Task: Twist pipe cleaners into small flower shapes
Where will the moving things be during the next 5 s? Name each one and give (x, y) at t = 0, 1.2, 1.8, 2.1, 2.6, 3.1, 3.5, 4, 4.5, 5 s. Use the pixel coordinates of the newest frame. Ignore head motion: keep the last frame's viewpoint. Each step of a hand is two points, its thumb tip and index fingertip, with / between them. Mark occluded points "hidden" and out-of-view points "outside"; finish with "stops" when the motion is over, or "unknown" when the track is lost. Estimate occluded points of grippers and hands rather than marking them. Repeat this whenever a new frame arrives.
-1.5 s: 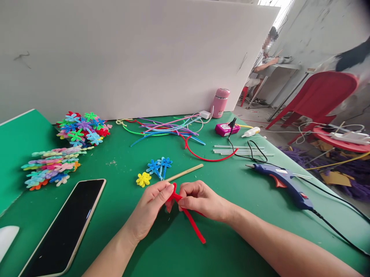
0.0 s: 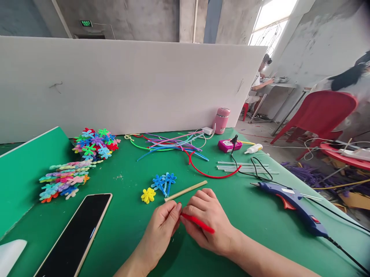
red pipe cleaner flower: (185, 216) (185, 212) (183, 215) (187, 212) (187, 213) (176, 206) (184, 214) (185, 211) (170, 198) (165, 197)
left hand: (182, 204)/(177, 221) (181, 210)/(182, 228) (182, 203)/(178, 219) (183, 206)/(180, 225) (180, 216)/(185, 230) (172, 198)/(171, 214) (180, 204)/(178, 218) (179, 208)/(180, 224) (163, 193)/(161, 210) (158, 193)/(157, 211)
right hand: (184, 218)/(184, 220) (182, 209)/(184, 227) (182, 216)/(184, 213) (185, 215)/(187, 228) (183, 213)/(189, 230) (184, 212)/(183, 211) (182, 215)/(184, 215) (182, 207)/(186, 226) (181, 213)/(179, 220) (174, 238)/(166, 236)

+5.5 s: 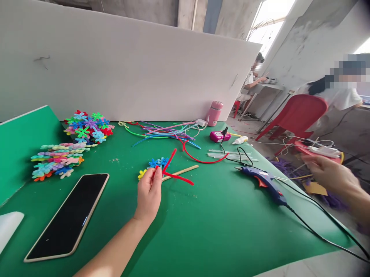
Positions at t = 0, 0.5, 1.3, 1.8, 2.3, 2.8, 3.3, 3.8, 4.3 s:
red pipe cleaner flower: (165, 173) (179, 174) (175, 180) (180, 180) (178, 178) (175, 176) (172, 177) (176, 183) (180, 179)
left hand: (160, 168)/(159, 184) (178, 170)/(174, 184) (172, 173)/(171, 184) (176, 176)/(172, 188) (173, 172)/(176, 184) (168, 170)/(171, 180) (169, 171)/(168, 178) (176, 176)/(170, 186) (178, 176)/(176, 188)
right hand: (298, 158)/(299, 163) (303, 157)/(300, 145) (175, 181)/(173, 175) (178, 181)/(181, 188) (180, 173)/(181, 187) (183, 171)/(183, 180) (181, 176)/(180, 190) (177, 185)/(177, 184) (179, 174)/(181, 186)

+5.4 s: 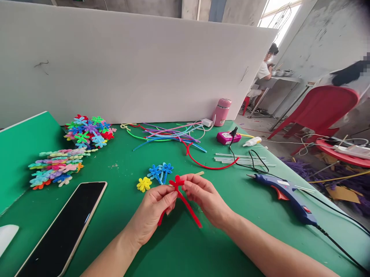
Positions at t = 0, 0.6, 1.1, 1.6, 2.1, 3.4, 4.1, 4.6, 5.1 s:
red pipe cleaner flower: (177, 189) (182, 193) (183, 195) (184, 196) (179, 198) (178, 199) (175, 197) stops
left hand: (178, 191)/(179, 201) (185, 198)/(182, 210) (187, 200)/(186, 209) (188, 201)/(194, 208) (177, 190)/(179, 199) (181, 194)/(181, 201) (177, 189)/(178, 196) (176, 191)/(178, 197) (178, 190)/(179, 193)
right hand: (184, 182)/(181, 184) (180, 191)/(186, 196) (181, 187)/(186, 194) (180, 191)/(188, 198) (180, 192)/(182, 199) (181, 187)/(188, 197) (176, 196)/(184, 204) (177, 196)/(185, 207) (177, 193)/(181, 205)

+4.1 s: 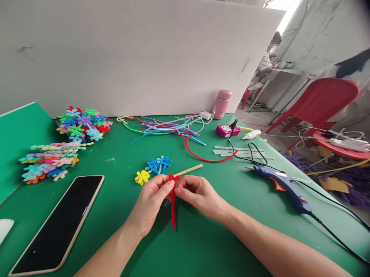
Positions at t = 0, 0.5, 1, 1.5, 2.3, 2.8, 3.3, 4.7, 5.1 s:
red pipe cleaner flower: (173, 189) (175, 190) (174, 189) (173, 182) (171, 184) (171, 185) (176, 181) (175, 186) (172, 187)
left hand: (175, 182)/(176, 189) (175, 184)/(176, 189) (176, 183)/(177, 185) (177, 181)/(177, 188) (175, 180)/(178, 181) (174, 182)/(178, 186) (174, 179)/(180, 183) (176, 181)/(178, 192) (176, 181)/(179, 188)
right hand: (174, 188)/(182, 197) (175, 189)/(184, 199) (175, 186)/(179, 197) (174, 189)/(181, 201) (177, 180)/(181, 191) (176, 182)/(177, 190) (179, 178)/(181, 185) (178, 185)/(185, 194) (177, 187)/(178, 190)

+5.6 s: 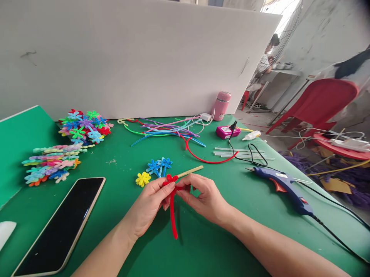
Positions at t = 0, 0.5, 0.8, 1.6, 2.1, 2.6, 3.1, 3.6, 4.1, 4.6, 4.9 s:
red pipe cleaner flower: (172, 189) (172, 187) (173, 188) (175, 189) (177, 192) (174, 189) (176, 190) (174, 188) (174, 184) (180, 180) (184, 183)
left hand: (177, 183)/(177, 192) (177, 182)/(174, 192) (177, 183)/(177, 190) (179, 189)/(180, 201) (182, 191)/(186, 200) (177, 184)/(178, 191) (180, 189)/(183, 198) (177, 184)/(183, 187) (174, 184)/(176, 189) (173, 189)/(177, 185) (175, 191)/(179, 186)
right hand: (179, 191)/(177, 192) (182, 192)/(176, 182) (180, 191)/(174, 187) (182, 192)/(184, 199) (179, 191)/(187, 199) (182, 193)/(177, 190) (183, 193)/(186, 200) (181, 179)/(182, 193) (180, 180)/(178, 186) (182, 185)/(177, 188) (180, 183)/(178, 188)

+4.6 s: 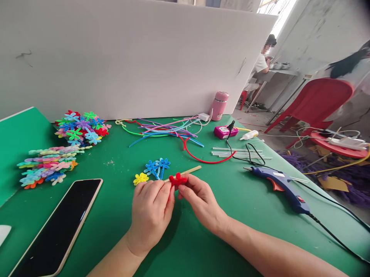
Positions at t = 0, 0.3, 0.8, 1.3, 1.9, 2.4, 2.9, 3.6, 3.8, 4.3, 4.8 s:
red pipe cleaner flower: (177, 181) (181, 183) (179, 187) (185, 188) (184, 188) (180, 190) (178, 195) (171, 182) (172, 181) (177, 180) (177, 181)
left hand: (170, 190)/(175, 185) (172, 191)/(177, 186) (175, 186)/(179, 194) (177, 187)/(179, 197) (177, 191)/(166, 204) (178, 189)/(175, 201) (181, 193)/(183, 206) (170, 182)/(175, 181) (171, 182)/(176, 180) (176, 187)/(176, 195) (178, 190)/(176, 199)
right hand: (179, 186)/(174, 188) (177, 184)/(176, 188) (181, 182)/(186, 190) (184, 185)/(191, 190) (182, 186)/(189, 191) (177, 187)/(183, 193) (180, 182)/(184, 189) (181, 175)/(181, 179) (175, 185)/(177, 196) (177, 184)/(179, 191) (177, 184)/(181, 192)

